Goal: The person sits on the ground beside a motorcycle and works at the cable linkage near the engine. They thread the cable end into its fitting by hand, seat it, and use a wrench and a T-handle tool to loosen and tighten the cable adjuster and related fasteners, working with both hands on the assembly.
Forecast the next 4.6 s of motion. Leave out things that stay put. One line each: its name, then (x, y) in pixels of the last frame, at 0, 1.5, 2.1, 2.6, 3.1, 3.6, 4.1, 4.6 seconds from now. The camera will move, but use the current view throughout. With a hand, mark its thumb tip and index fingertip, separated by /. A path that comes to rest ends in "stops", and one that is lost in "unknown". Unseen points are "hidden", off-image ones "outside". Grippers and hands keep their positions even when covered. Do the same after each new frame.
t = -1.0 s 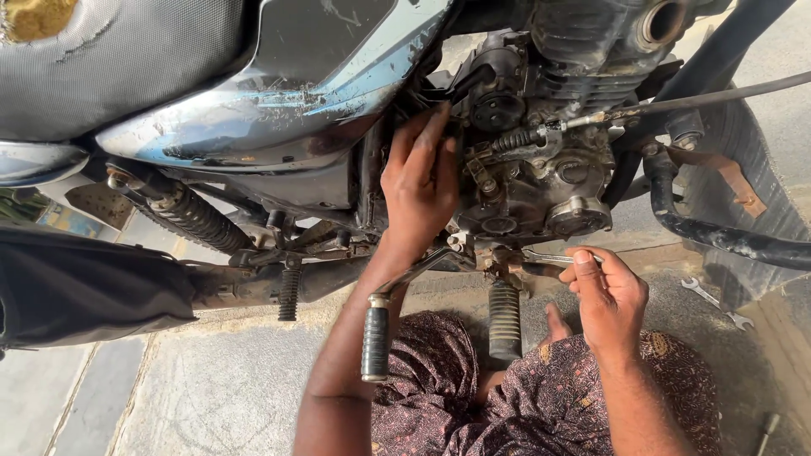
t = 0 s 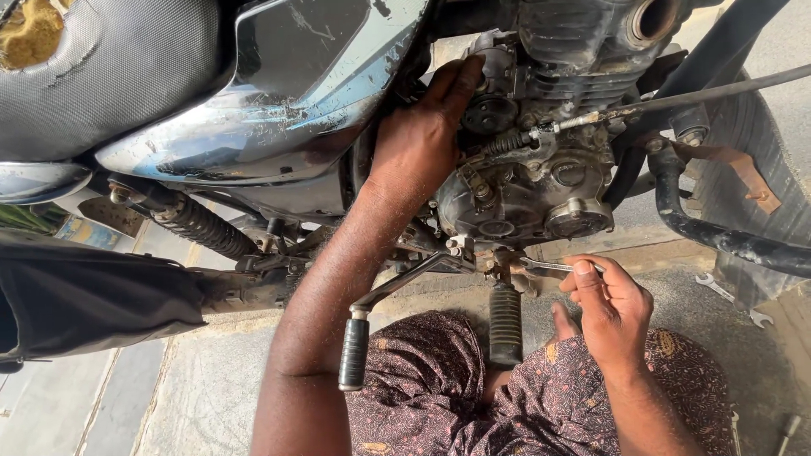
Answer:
small silver open-end wrench: (558, 266) (554, 268) (558, 264) (559, 264) (558, 267) (558, 266) (555, 264) (693, 345)
clutch cable with metal adjuster and rubber boot: (573, 123) (573, 123) (573, 123) (560, 138) (568, 134) stops
left hand: (437, 129)/(476, 56) (442, 198)/(428, 141) (441, 222)/(449, 175) (412, 214)/(425, 198) (480, 174)/(475, 154) (438, 178)/(441, 159) (467, 171)/(463, 163) (490, 167)/(485, 149)
right hand: (581, 266)/(571, 259) (578, 263)/(568, 259) (584, 262)/(573, 258) (586, 262)/(574, 258) (582, 264)/(570, 262) (588, 263)/(575, 261) (585, 265)/(571, 260) (764, 378)/(734, 369)

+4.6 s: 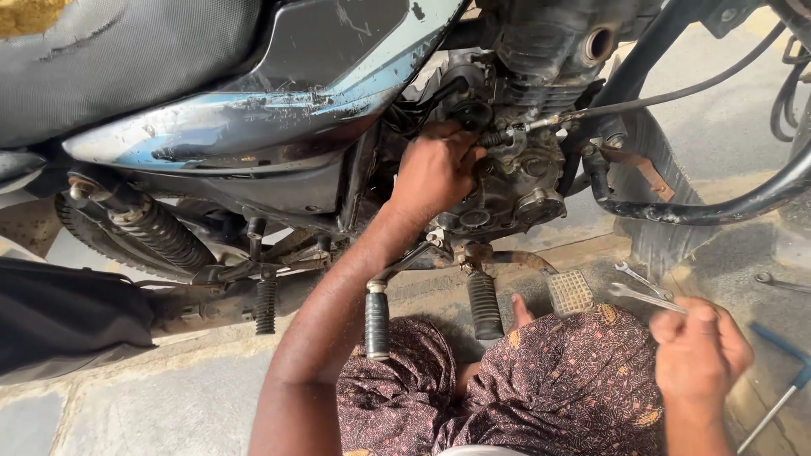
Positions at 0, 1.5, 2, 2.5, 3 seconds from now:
clutch cable with metal adjuster and rubber boot: (542, 123) (536, 127) (539, 135) (541, 149) (546, 152)
left hand: (481, 153)/(475, 138) (462, 160)/(462, 143) (489, 247)/(490, 213) (478, 255)/(483, 241) (445, 216)/(446, 205)
right hand: (702, 315)/(680, 312) (688, 372)/(696, 377) (618, 229)/(625, 210) (564, 146)/(548, 139) (573, 133)/(566, 135)

